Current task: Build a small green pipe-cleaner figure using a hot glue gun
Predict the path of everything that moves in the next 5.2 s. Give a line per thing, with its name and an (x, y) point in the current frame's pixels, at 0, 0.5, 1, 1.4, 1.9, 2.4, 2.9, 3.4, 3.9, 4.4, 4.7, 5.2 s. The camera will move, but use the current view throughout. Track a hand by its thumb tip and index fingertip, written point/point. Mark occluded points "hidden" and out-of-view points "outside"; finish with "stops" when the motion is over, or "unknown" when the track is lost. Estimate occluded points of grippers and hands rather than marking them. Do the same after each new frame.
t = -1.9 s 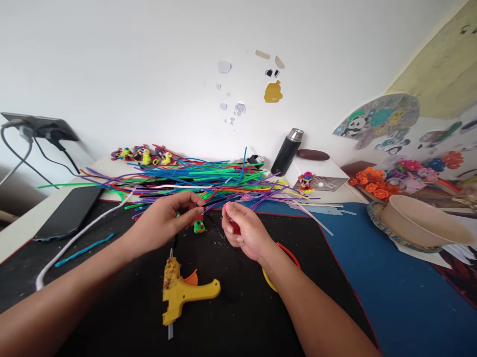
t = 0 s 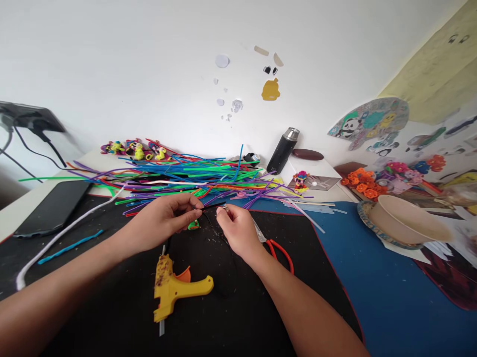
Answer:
black pipe cleaner: (201, 208) (188, 221) (178, 227) (179, 226) (175, 230) (207, 209) (207, 207) (208, 206) (173, 243) (175, 233) (206, 213) (205, 215)
left hand: (208, 213)/(201, 216) (210, 213)/(203, 221) (205, 217)/(207, 224) (205, 217)/(208, 226) (207, 215)/(206, 220) (202, 216)/(205, 213) (197, 217)/(202, 214) (197, 218)/(203, 216) (214, 222)/(208, 225) (208, 217)/(204, 225) (213, 217)/(205, 219) (214, 218)/(204, 225)

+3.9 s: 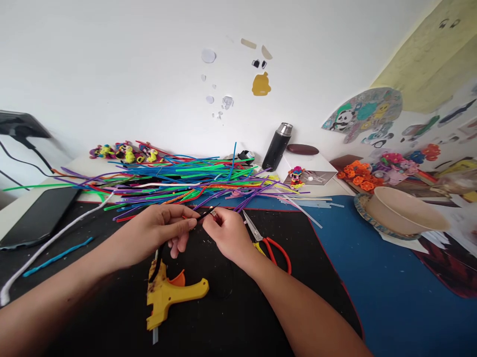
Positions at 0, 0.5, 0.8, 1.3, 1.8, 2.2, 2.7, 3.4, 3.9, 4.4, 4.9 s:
black pipe cleaner: (162, 248) (164, 237) (198, 214) (197, 217) (166, 233) (163, 233) (198, 216) (198, 217) (164, 238) (163, 237) (166, 242)
left hand: (205, 223)/(201, 227) (199, 219)/(197, 227) (204, 218)/(198, 221) (205, 219)/(197, 227) (199, 221)/(197, 233) (201, 216)/(193, 227) (195, 221)/(194, 221) (205, 224)/(195, 224) (201, 216)/(189, 230) (202, 222)/(186, 231) (203, 219)/(191, 228)

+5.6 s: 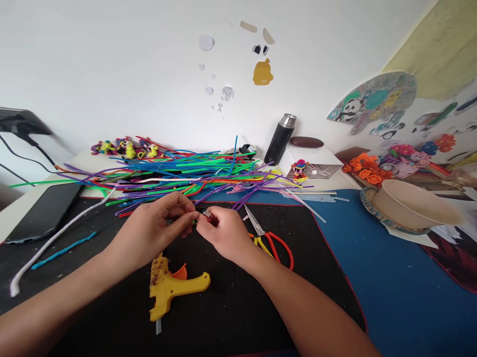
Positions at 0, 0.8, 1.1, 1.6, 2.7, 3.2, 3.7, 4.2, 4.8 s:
black pipe cleaner: (198, 212) (167, 236) (167, 233) (167, 232) (195, 210) (163, 246) (166, 233) (150, 222) (152, 227)
red lighter: (211, 218) (213, 216) (213, 216) (211, 218) (209, 221) (208, 223) (208, 222) (212, 214) (224, 204)
left hand: (201, 213)/(192, 217) (205, 211)/(194, 219) (200, 212)/(191, 220) (202, 210)/(190, 216) (201, 214)/(185, 213) (205, 220)/(187, 219) (199, 209)/(186, 221) (188, 196)/(175, 205) (192, 202)/(181, 206)
right hand: (197, 217)/(214, 227) (198, 218)/(215, 228) (199, 218)/(214, 228) (196, 218)/(213, 229) (195, 223)/(211, 232) (193, 226)/(210, 233) (194, 224)/(210, 233) (192, 214)/(213, 228) (220, 204)/(218, 208)

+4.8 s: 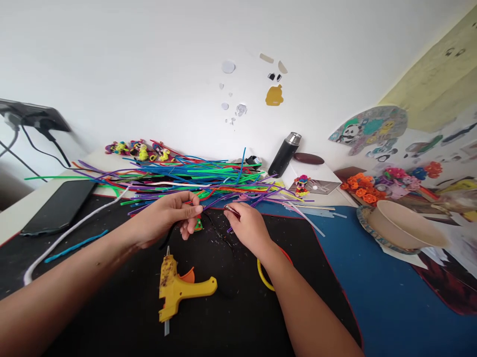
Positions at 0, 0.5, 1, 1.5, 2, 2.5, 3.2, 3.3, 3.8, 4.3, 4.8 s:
black pipe cleaner: (171, 229) (175, 233) (178, 233) (180, 235) (192, 203) (199, 207) (205, 212) (205, 211) (208, 211) (210, 216) (206, 214)
left hand: (210, 209)/(196, 211) (213, 213)/(199, 215) (214, 216)/(200, 214) (215, 218)/(204, 217) (203, 199)/(193, 202) (206, 206)/(196, 207) (213, 217)/(198, 228) (212, 214)/(199, 225) (210, 214)/(201, 223) (215, 224)/(197, 242) (213, 218)/(203, 231)
right hand: (227, 212)/(224, 215) (224, 210)/(221, 202) (230, 197)/(227, 206) (228, 202)/(229, 210) (235, 198)/(231, 203) (229, 200)/(227, 206) (225, 206)/(225, 213) (223, 207)/(223, 214) (222, 213)/(218, 215) (225, 212)/(222, 215) (224, 209)/(221, 211)

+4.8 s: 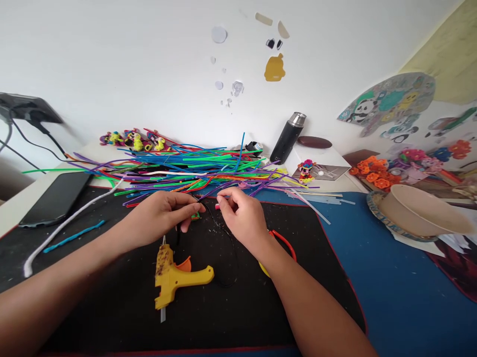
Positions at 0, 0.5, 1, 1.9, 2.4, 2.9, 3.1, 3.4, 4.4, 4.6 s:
black pipe cleaner: (200, 202) (200, 198) (202, 199) (201, 206) (200, 198) (159, 201) (164, 203) (168, 205) (212, 213) (222, 213)
left hand: (206, 206)/(199, 220) (198, 204)/(191, 215) (197, 206)/(194, 212) (210, 218)/(201, 232) (197, 197)/(191, 209) (186, 179)/(187, 180) (187, 181)/(187, 181) (192, 184)/(187, 192) (250, 193)/(236, 198) (265, 189)/(250, 195)
right hand: (220, 197)/(217, 199) (221, 195)/(219, 193) (219, 197)/(217, 195) (222, 197)/(220, 204) (219, 197)/(217, 202) (210, 202)/(216, 215) (220, 190)/(223, 205) (234, 179)/(233, 193) (270, 254)/(268, 238) (272, 254)/(269, 242)

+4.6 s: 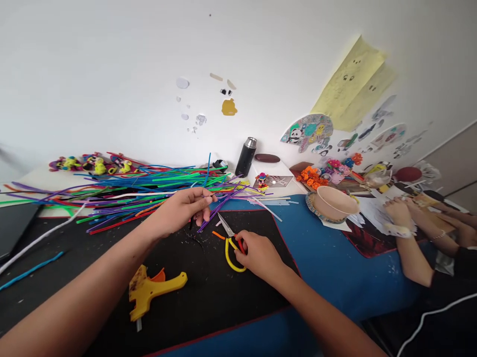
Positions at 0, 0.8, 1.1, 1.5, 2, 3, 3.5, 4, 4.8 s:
black pipe cleaner: (192, 221) (218, 233) (216, 234) (232, 218) (216, 201) (219, 212) (221, 219) (221, 220) hidden
red and yellow scissors: (233, 238) (241, 228) (241, 228) (243, 226) (233, 232) (230, 228) (230, 228) (230, 230) (231, 234)
left hand: (221, 199)/(213, 205) (242, 215)/(235, 220) (242, 218)/(235, 223) (241, 214)/(233, 222) (220, 196)/(215, 208) (216, 212)/(212, 220) (217, 218)/(211, 226) (217, 218)/(212, 226) (219, 225)/(217, 229)
right hand: (238, 253)/(236, 243) (239, 228)/(235, 235) (234, 232)/(231, 236) (245, 225)/(231, 232) (243, 226)/(218, 239) (225, 229)/(218, 240) (222, 229)/(224, 246) (218, 240)/(219, 241) (220, 247)/(218, 241)

